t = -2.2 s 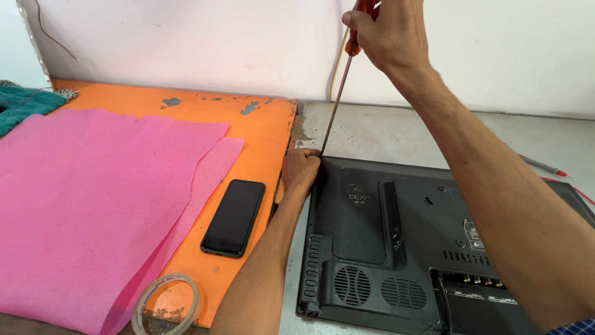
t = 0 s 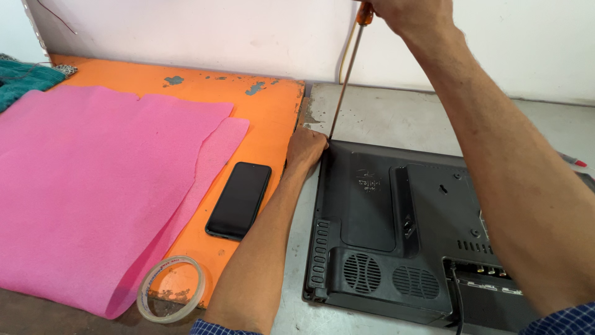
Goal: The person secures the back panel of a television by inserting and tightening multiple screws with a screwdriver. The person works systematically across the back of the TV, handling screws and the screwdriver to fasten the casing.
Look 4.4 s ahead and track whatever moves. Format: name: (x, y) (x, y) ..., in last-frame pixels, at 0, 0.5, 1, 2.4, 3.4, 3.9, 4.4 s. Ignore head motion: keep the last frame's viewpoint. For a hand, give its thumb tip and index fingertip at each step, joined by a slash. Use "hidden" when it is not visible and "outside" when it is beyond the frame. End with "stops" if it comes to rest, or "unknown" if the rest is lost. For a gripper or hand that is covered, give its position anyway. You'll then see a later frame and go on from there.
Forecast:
long screwdriver with orange-red handle: hidden (356, 49) (355, 51) (353, 53) (519, 103) (494, 106) (490, 109)
handful of small black screws: hidden hidden hidden hidden (328, 208) (310, 207) (305, 208)
left hand: (324, 137)/(328, 146) (323, 136)/(327, 144) (323, 136)/(327, 144) (325, 135)/(328, 142) (329, 198)/(346, 188) (314, 180)/(331, 182) (306, 181)/(322, 192)

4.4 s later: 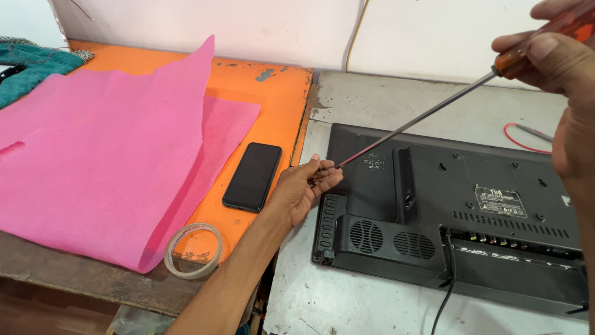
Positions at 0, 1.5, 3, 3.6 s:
long screwdriver with orange-red handle: (472, 87) (464, 83) (443, 65) (429, 71)
small black screw: (335, 167) (331, 165) (337, 168) (339, 180)
left hand: (315, 156)/(329, 167) (323, 162)/(330, 165) (331, 167)/(338, 170) (320, 170)/(325, 176)
right hand: (537, 47)/(532, 30) (530, 52)/(500, 57) (505, 34)/(481, 44) (467, 30)/(450, 35)

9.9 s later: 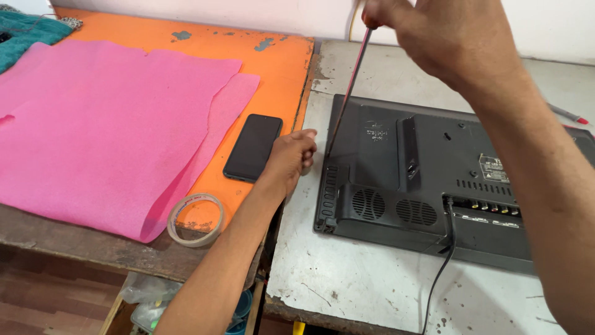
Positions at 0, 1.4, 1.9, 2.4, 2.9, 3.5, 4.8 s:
long screwdriver with orange-red handle: (361, 58) (425, 37) (414, 44) (435, 31) (438, 27) (447, 24) (420, 101)
small black screw: hidden hidden hidden (330, 139) (331, 136) (334, 139) (326, 229)
left hand: (315, 137)/(319, 133) (311, 133)/(327, 132) (314, 135)/(331, 131) (318, 137)/(331, 134) (324, 139)/(330, 133) (328, 140)/(334, 135) (322, 129)/(332, 137)
right hand: (380, 1)/(379, 10) outside outside outside outside outside (435, 34)/(436, 44)

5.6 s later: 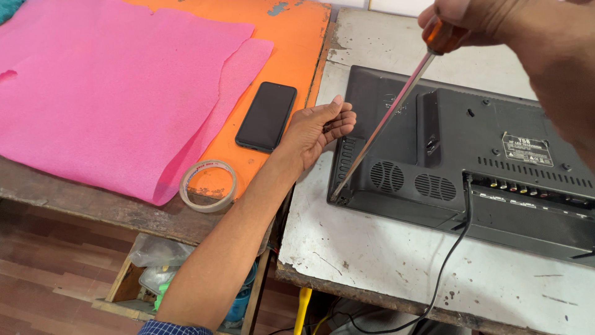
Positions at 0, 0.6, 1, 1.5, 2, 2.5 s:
right hand: (436, 13)/(436, 17) (424, 16)/(422, 36) (436, 18)/(429, 32) (428, 24)/(422, 34) (424, 19)/(422, 30) (400, 14)/(396, 28)

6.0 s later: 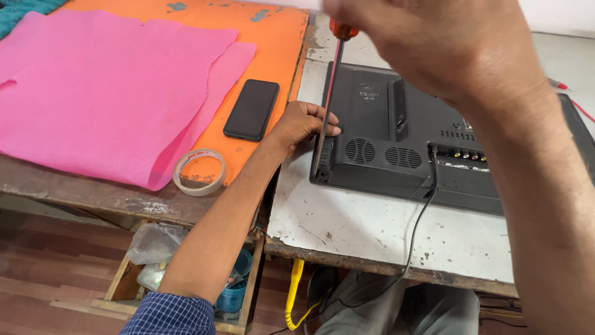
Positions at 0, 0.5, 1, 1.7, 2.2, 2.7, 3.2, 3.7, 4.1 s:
long screwdriver with orange-red handle: (336, 65) (331, 66) (337, 69) (339, 67) (499, 59) outside outside outside outside
black flat-screen television: (460, 140) (460, 140) (460, 140) (460, 140) (460, 140) (447, 145) (416, 137) (397, 131) (397, 131)
left hand: (336, 133)/(333, 124) (337, 133)/(333, 124) (337, 133)/(334, 124) (337, 132)/(333, 123) (324, 130)/(325, 123) (383, 143)/(363, 139) (334, 110)/(316, 112) outside/(541, 159) outside/(587, 186)
right hand: outside/(352, 19) (340, 8)/(346, 26) (340, 4)/(347, 19) (350, 2)/(357, 10) outside outside outside outside outside

